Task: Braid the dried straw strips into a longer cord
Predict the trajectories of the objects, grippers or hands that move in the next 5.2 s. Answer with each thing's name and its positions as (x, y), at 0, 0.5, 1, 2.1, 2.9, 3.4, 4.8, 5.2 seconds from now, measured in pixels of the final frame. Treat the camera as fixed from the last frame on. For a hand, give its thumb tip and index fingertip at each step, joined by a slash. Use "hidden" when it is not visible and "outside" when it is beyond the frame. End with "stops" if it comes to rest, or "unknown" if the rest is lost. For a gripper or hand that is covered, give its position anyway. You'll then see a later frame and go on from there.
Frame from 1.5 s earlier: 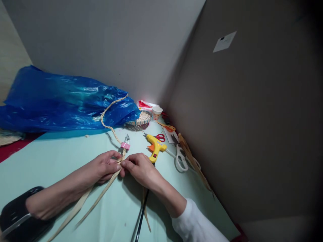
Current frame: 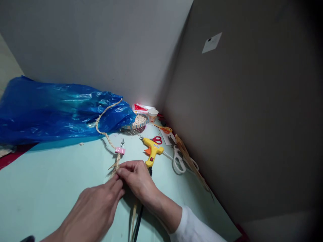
left hand: (120, 190)/(121, 193) (125, 169)/(118, 175) (123, 170)/(114, 179) (113, 174)/(107, 185) (119, 192)/(119, 198) (124, 173)/(117, 171) (118, 178)/(108, 183) (115, 179)/(104, 192)
right hand: (119, 172)/(114, 181) (120, 171)/(109, 182) (119, 189)/(116, 183) (118, 173)/(115, 184) (118, 177)/(115, 187) (119, 174)/(109, 183) (116, 175)/(116, 183) (118, 177)/(124, 189)

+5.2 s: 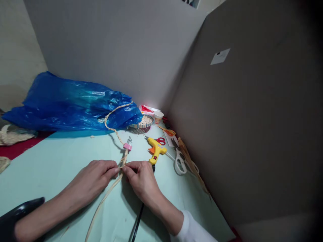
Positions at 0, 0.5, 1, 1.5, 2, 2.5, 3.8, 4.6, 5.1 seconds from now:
left hand: (123, 170)/(112, 181) (123, 180)/(121, 197) (124, 168)/(123, 170) (127, 173)/(123, 176) (127, 169)/(122, 177) (126, 174)/(122, 174) (128, 168)/(121, 177) (126, 176)/(116, 183) (125, 174)/(117, 179)
right hand: (125, 169)/(130, 180) (122, 170)/(118, 177) (119, 169)/(115, 182) (127, 176)/(124, 180) (113, 188)/(114, 187) (122, 172)/(123, 186) (124, 172)/(115, 183) (125, 179)/(123, 172) (116, 204)/(114, 194)

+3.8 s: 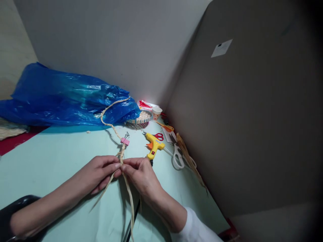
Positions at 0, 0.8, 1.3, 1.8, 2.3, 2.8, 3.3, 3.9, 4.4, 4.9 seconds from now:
left hand: (125, 163)/(118, 172) (123, 171)/(113, 178) (122, 170)/(114, 175) (122, 168)/(119, 170) (121, 172)/(116, 169) (121, 175)/(113, 189) (120, 177)/(116, 187) (128, 171)/(119, 179) (125, 175)/(120, 178) (120, 172)/(115, 177)
right hand: (121, 167)/(112, 178) (122, 174)/(120, 168) (113, 198)/(110, 189) (119, 166)/(121, 165) (118, 166)/(118, 177) (121, 169)/(118, 178) (120, 172)/(115, 176) (124, 174)/(121, 170) (119, 187)/(116, 189) (133, 171)/(138, 170)

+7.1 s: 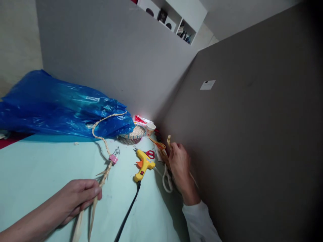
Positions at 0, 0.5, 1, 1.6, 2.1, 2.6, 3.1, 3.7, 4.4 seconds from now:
bundle of dried straw strips: (167, 153) (173, 172) stops
wide dried straw strip: hidden (113, 219) (97, 225) (92, 231) (86, 239) outside (87, 241) outside (87, 238)
right hand: (172, 150)/(167, 150) (91, 208)/(109, 195) (93, 193)/(104, 192) (97, 193)/(104, 191) (94, 199)/(99, 201) (100, 196)/(101, 202) (101, 200)/(101, 203) stops

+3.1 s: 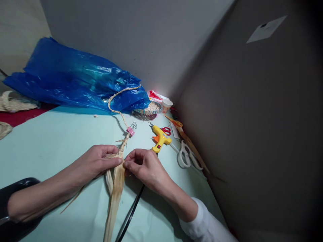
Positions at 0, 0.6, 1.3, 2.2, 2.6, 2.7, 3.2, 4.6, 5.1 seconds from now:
wide dried straw strip: (116, 193) (115, 194) (115, 190) (118, 192) (115, 189) (116, 189) (114, 191) (125, 181) (122, 182)
left hand: (128, 166)/(123, 161) (127, 162)/(121, 164) (127, 165)/(121, 164) (126, 161)/(120, 163) (127, 160)/(121, 164) (126, 161)/(120, 164) stops

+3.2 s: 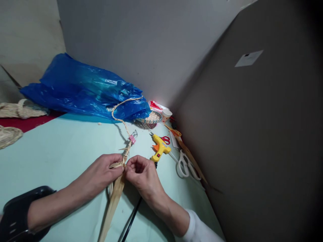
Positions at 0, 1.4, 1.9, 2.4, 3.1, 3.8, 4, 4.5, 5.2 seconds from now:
wide dried straw strip: (115, 198) (125, 189) (122, 190) (119, 191) (127, 191) (150, 221) stops
thin straw sliver: hidden hidden (184, 167) (177, 163) stops

